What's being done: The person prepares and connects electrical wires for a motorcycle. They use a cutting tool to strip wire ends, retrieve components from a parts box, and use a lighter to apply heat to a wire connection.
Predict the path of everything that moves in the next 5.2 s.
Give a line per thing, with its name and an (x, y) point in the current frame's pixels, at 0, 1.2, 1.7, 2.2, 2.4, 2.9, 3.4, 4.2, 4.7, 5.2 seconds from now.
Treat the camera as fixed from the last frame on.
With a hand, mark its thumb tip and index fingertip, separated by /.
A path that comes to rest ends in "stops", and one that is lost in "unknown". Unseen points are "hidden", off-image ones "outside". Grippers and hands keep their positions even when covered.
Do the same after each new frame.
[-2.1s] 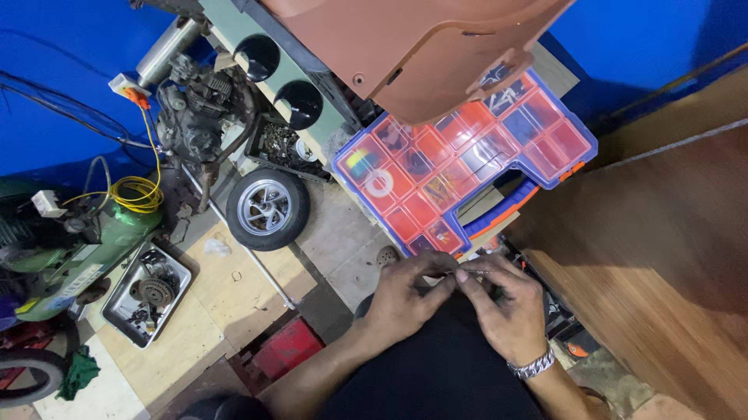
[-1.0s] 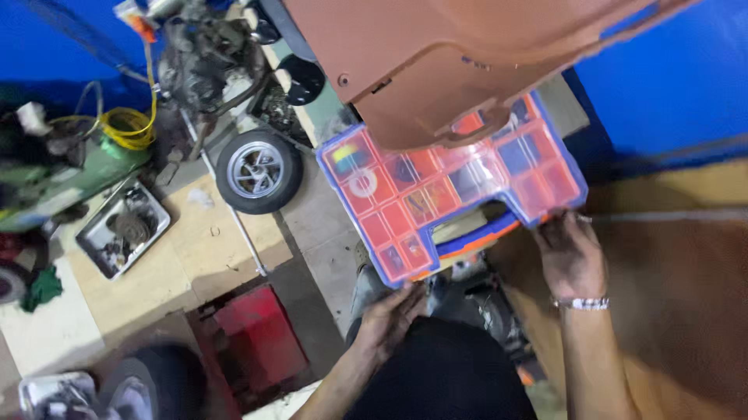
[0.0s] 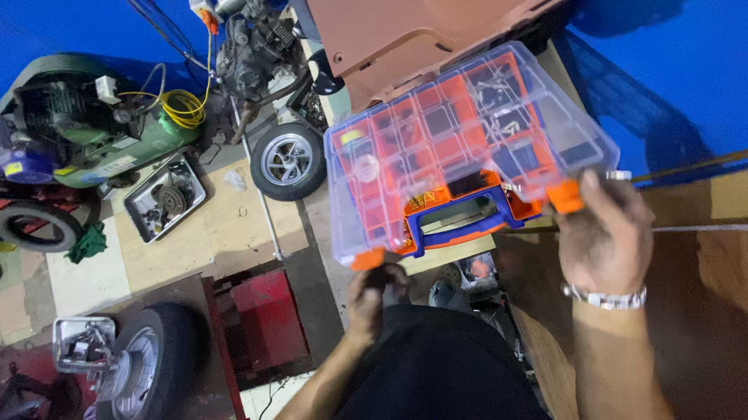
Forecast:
short red and white wire: (608, 175) (604, 128) (606, 128) (606, 131) (604, 134) (607, 137) (594, 198) (510, 218) (474, 226) (476, 217)
left hand: (355, 278)/(379, 252) (469, 180)/(478, 162) (473, 173)/(479, 170) (473, 172)/(472, 171) (472, 171)/(472, 169) (473, 175)/(475, 173) (407, 277)/(412, 283) (389, 274)/(395, 274) (403, 284)/(351, 234) (410, 269)/(377, 223)
right hand: (595, 183)/(588, 167) (594, 134)/(582, 132) (595, 133)/(585, 132) (593, 135)/(582, 135) (595, 138)/(583, 135) (596, 141)/(583, 139) (581, 201)/(575, 199) (488, 261)/(489, 247) (472, 227)/(472, 221) (467, 218)/(472, 216)

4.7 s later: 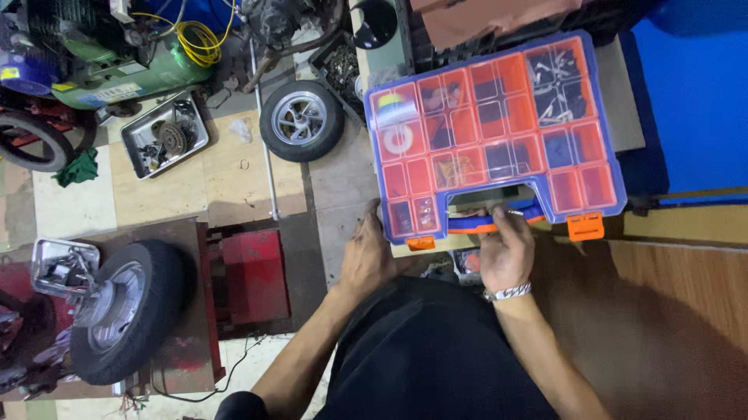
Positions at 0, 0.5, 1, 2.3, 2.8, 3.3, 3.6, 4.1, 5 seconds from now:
orange and blue parts box with clear lid: (491, 138) (505, 135) (509, 137) (478, 142) (480, 149) (495, 143) (493, 154) stops
short red and white wire: (503, 211) (506, 202) (501, 204) hidden (510, 203) (503, 208) (511, 225) (569, 268) (451, 231)
left hand: (417, 258)/(375, 196) (427, 244)/(403, 189) (427, 244)/(402, 187) (602, 218)/(633, 173) (610, 175)/(593, 159) (429, 150)/(453, 161) (451, 175)/(467, 174) (593, 193)/(597, 182) (381, 249)/(385, 238)
right hand: (500, 212)/(502, 206) (497, 202)/(502, 201) (491, 206)/(498, 202) (496, 205)/(504, 200) (500, 202)/(501, 201) (495, 209)/(495, 203) (503, 225)/(503, 222) (572, 271)/(570, 268) (459, 240)/(460, 224)

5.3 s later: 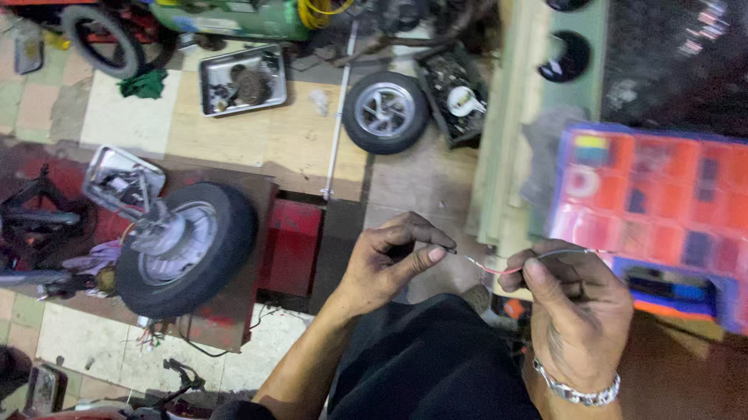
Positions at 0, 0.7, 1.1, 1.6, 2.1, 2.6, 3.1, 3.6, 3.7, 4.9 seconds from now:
short red and white wire: (533, 259) (342, 185) (330, 160) (344, 147) (347, 149) (346, 159) (340, 167) (334, 166) (334, 161) (241, 132)
black heat-shrink tube: (451, 251) (275, 202) (287, 190) (306, 165) (319, 161) (316, 163) (310, 167) (321, 171) (321, 167) (248, 126)
left hand: (444, 255)/(447, 244) (265, 207)/(275, 197) (279, 198)/(284, 185) (301, 176)/(302, 161) (314, 171)/(310, 158) (313, 174)/(308, 159) (306, 174)/(307, 164) (306, 177)/(304, 161) (304, 175)/(302, 157) (225, 143)/(226, 136)
right hand: (536, 264)/(539, 255) (341, 193)/(344, 180) (327, 168)/(335, 154) (345, 153)/(358, 142) (348, 154)/(351, 144) (347, 169)/(349, 160) (341, 175)/(340, 167) (342, 180)/(341, 168) (348, 169)/(348, 160) (261, 123)/(262, 105)

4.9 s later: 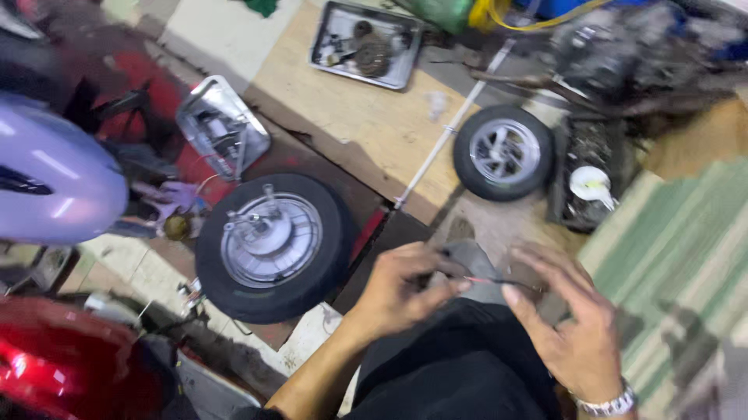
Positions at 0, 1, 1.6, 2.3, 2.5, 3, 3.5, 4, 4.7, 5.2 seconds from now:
short red and white wire: (485, 281) hidden outside outside outside outside outside outside outside outside
black heat-shrink tube: (500, 281) hidden hidden hidden hidden outside hidden hidden outside outside
left hand: (465, 289)/(463, 274) outside outside outside outside outside outside outside outside outside
right hand: (518, 285)/(524, 259) (300, 15)/(298, 29) outside outside outside outside outside outside outside outside

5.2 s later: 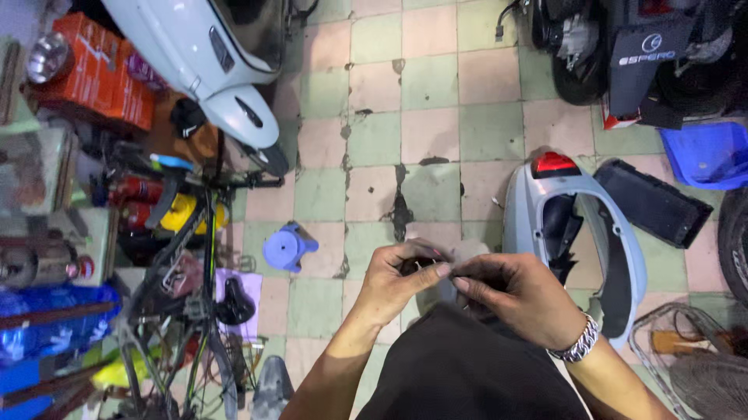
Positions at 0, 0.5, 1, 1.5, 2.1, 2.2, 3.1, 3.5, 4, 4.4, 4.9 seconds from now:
short red and white wire: (450, 268) (489, 13) outside outside outside outside outside outside outside outside outside
black heat-shrink tube: (525, 224) (496, 18) outside outside outside outside outside outside outside outside outside
left hand: (444, 267)/(444, 258) outside outside outside outside outside outside outside outside outside outside
right hand: (461, 284)/(454, 282) (507, 23)/(501, 35) outside outside outside outside outside outside outside outside outside

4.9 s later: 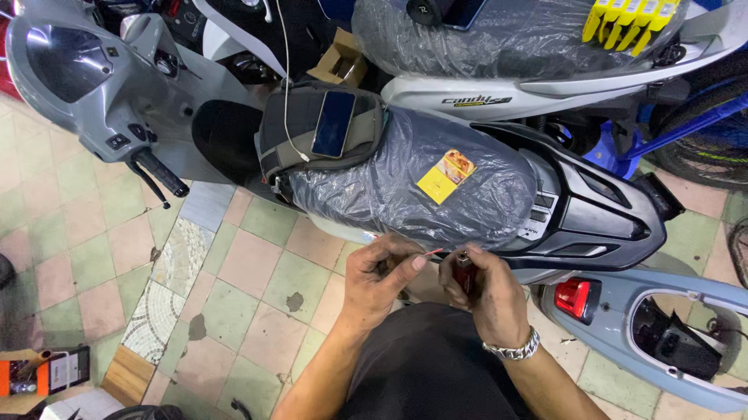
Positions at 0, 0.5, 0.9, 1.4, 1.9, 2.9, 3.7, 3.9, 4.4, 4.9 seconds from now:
short red and white wire: (439, 251) (442, 250) (443, 250) (442, 251) (447, 248) (441, 258) (481, 265) (460, 266) stops
red lighter: (464, 273) (463, 269) (459, 270) (459, 271) (469, 267) (469, 281) (533, 296) (509, 300) (496, 298) (495, 299)
left hand: (423, 262)/(422, 257) (422, 259)/(424, 257) (423, 258)/(426, 256) (426, 261)/(429, 256) (423, 259)/(425, 257) (430, 265)/(431, 260) (443, 247)/(453, 226) (428, 224)/(443, 205) (438, 235)/(451, 213) (436, 238)/(450, 215)
right hand: (477, 245)/(448, 281) (478, 243)/(451, 277) (474, 245)/(447, 275) (474, 246)/(446, 275) (485, 242)/(459, 275) (483, 253)/(457, 286) (495, 276)/(496, 262) (474, 286)/(474, 271) (462, 284)/(465, 272) (460, 286)/(462, 276)

